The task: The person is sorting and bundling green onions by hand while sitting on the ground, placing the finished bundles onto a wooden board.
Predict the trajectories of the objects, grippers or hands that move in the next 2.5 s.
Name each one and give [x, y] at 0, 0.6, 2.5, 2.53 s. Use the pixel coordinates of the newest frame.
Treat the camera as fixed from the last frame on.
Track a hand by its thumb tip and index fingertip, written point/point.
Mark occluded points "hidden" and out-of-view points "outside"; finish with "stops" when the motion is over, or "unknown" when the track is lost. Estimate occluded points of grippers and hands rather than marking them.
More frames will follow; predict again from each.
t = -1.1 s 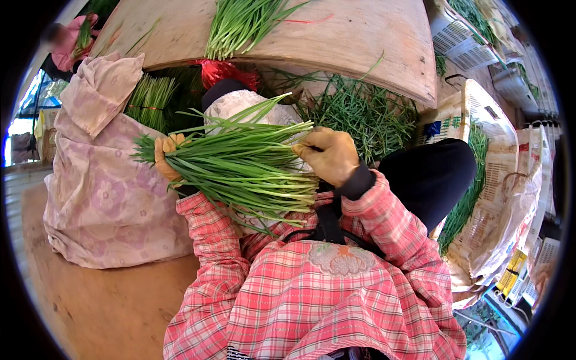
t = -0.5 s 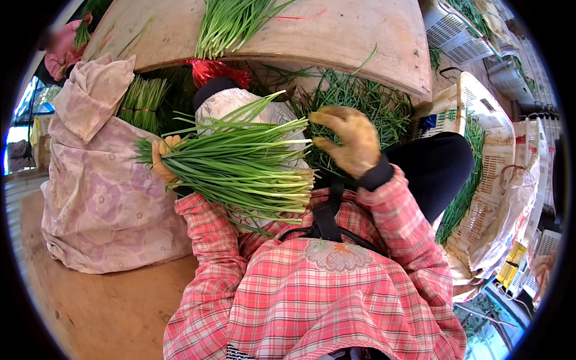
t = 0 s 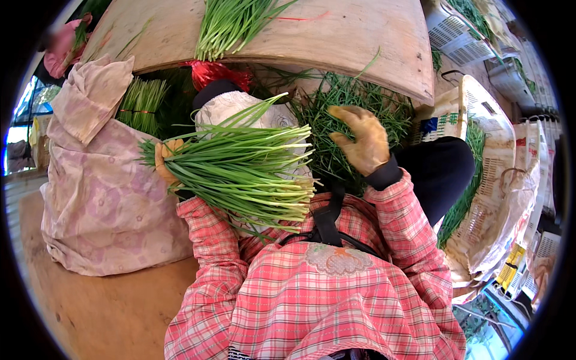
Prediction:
right hand: [333, 132]/[334, 116] [330, 155]/[329, 153] [298, 158]/[290, 161] [300, 157]/[293, 162]

